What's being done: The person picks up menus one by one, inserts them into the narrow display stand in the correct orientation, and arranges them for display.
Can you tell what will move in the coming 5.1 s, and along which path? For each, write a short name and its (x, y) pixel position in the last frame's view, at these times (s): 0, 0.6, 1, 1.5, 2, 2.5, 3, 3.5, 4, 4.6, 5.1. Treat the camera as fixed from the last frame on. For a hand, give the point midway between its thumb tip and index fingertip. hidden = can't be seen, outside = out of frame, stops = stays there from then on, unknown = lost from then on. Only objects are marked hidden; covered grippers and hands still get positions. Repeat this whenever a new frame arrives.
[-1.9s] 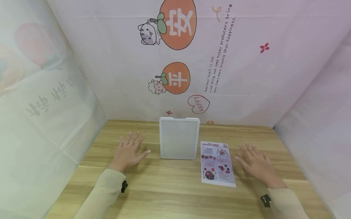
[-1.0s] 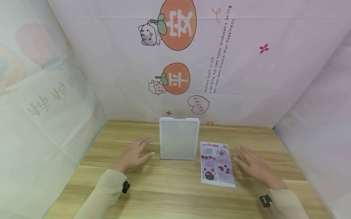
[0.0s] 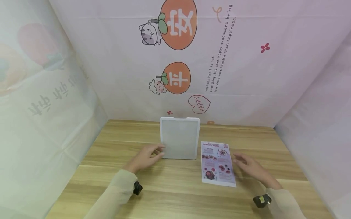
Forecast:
printed paper menu: (217, 163) (217, 163) (217, 163) (217, 163) (217, 163) (217, 163) (217, 163) (217, 163) (218, 163) (219, 163) (221, 157)
left hand: (168, 151) (178, 152) (187, 152) (197, 155) (201, 158) (203, 159) (204, 159) (204, 159) (205, 158) (208, 159) (210, 154)

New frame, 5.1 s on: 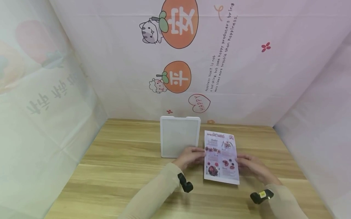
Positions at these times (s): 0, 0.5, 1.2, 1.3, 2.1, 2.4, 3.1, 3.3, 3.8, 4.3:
printed paper menu: (221, 156) (221, 149) (220, 136) (218, 134) (204, 114) (200, 106) (193, 93) (190, 91) (187, 91) (184, 91)
left hand: (210, 153) (209, 147) (205, 135) (203, 133) (190, 114) (184, 107) (177, 95) (175, 93) (172, 93) (170, 94)
right hand: (239, 159) (239, 152) (239, 140) (237, 138) (225, 117) (220, 108) (213, 95) (211, 93) (208, 93) (206, 94)

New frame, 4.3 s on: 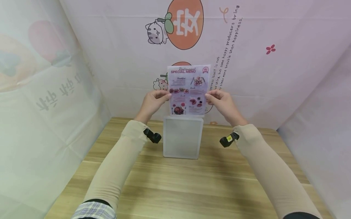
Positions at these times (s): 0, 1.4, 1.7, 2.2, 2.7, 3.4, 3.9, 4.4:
printed paper menu: (188, 92) (186, 97) (187, 100) (186, 104) (186, 108) (184, 111) (183, 113) (184, 115)
left hand: (174, 95) (172, 99) (173, 101) (173, 105) (173, 108) (172, 112) (171, 115) (171, 115)
right hand: (209, 95) (206, 101) (207, 103) (206, 107) (205, 110) (203, 114) (203, 116) (203, 117)

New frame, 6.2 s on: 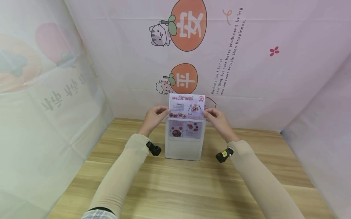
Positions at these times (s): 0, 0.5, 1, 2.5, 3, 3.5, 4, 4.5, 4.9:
printed paper menu: (186, 117) (186, 118) (186, 121) (185, 124) (185, 124) (186, 125) (185, 127) stops

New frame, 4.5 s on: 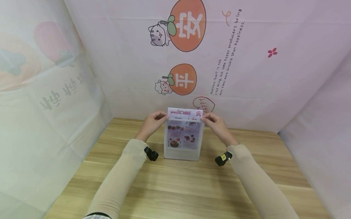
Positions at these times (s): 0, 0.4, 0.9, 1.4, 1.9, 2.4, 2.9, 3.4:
left hand: (172, 117) (172, 114) (172, 112) (172, 113) (173, 116) (173, 117) (175, 111) (177, 110)
right hand: (205, 118) (205, 119) (205, 115) (205, 115) (205, 118) (204, 118) (203, 111) (202, 111)

